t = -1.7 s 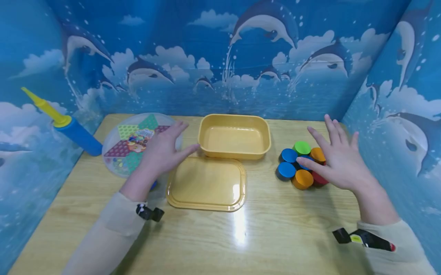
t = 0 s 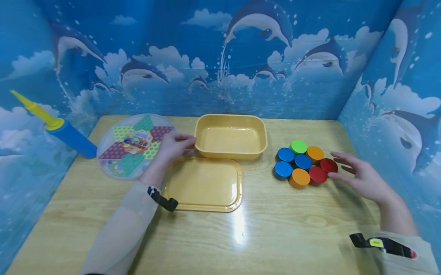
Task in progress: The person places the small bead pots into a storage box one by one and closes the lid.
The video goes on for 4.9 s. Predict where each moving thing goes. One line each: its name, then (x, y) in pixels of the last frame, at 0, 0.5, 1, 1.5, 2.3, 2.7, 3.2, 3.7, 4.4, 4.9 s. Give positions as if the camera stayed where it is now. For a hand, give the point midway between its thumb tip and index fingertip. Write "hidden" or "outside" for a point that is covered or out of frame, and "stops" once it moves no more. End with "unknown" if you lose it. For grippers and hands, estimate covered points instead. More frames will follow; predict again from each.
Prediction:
red-lidded bead pot: (329, 167) (329, 167) (331, 166) (337, 155) (294, 138) (276, 132) (255, 128) (232, 123) (213, 128) (207, 132)
right hand: (330, 164) (327, 167) (330, 165) (335, 154) (293, 138) (274, 131) (252, 129) (230, 125) (210, 129) (205, 133)

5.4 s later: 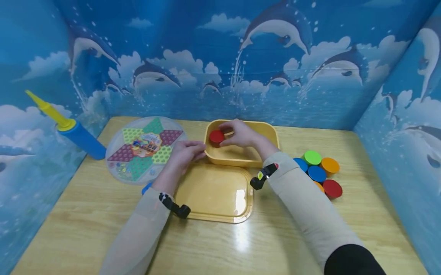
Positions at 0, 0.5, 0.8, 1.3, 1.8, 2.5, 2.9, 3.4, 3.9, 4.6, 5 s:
orange-lidded bead pot: (329, 167) (329, 167) (329, 167) (329, 167) (329, 167) (329, 167) (329, 167) (332, 165) (337, 159) (321, 142) (298, 134)
right hand: (218, 136) (232, 134) (247, 136) (272, 138) (302, 143) (326, 156) (327, 162) (327, 164) (334, 157) (317, 139) (294, 132)

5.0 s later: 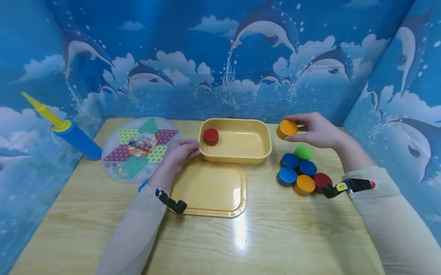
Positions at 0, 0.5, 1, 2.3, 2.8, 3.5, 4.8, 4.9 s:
orange-lidded bead pot: (287, 130) (259, 129) (239, 131) (226, 137) stops
right hand: (284, 129) (255, 127) (236, 130) (231, 133) (250, 133) (295, 146) (317, 182) (318, 181)

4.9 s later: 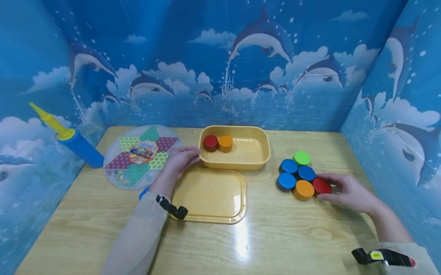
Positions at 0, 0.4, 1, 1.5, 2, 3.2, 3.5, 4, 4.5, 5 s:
red-lidded bead pot: (322, 186) (328, 176) (310, 144) (284, 134) (258, 132) (240, 142) stops
right hand: (316, 186) (323, 174) (306, 144) (280, 133) (253, 132) (235, 143) (240, 140) (260, 141) (284, 152) (305, 167)

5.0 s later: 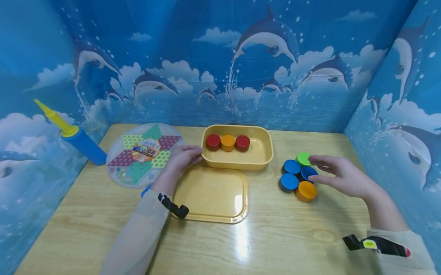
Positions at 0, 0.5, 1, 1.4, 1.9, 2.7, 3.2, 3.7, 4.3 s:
orange-lidded bead pot: (307, 192) (307, 192) (307, 192) (307, 192) (307, 190) (314, 181) (300, 168) (285, 147) (266, 138)
right hand: (309, 168) (314, 182) (320, 180) (318, 183) (307, 190) (312, 180) (297, 168) (282, 146) (263, 136)

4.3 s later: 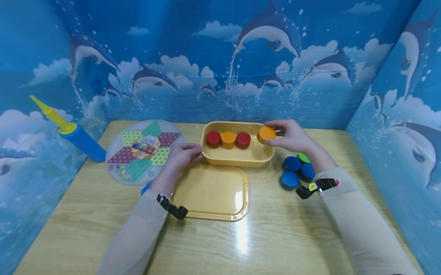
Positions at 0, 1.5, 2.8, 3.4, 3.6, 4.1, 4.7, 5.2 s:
orange-lidded bead pot: (267, 135) (258, 140) stops
green-lidded bead pot: (303, 157) (303, 157) (303, 157) (303, 157) (303, 157) (308, 154) (308, 153) (307, 144)
right hand: (264, 133) (256, 139) (268, 133) (300, 145) (301, 151) (304, 150) (305, 150) (304, 141)

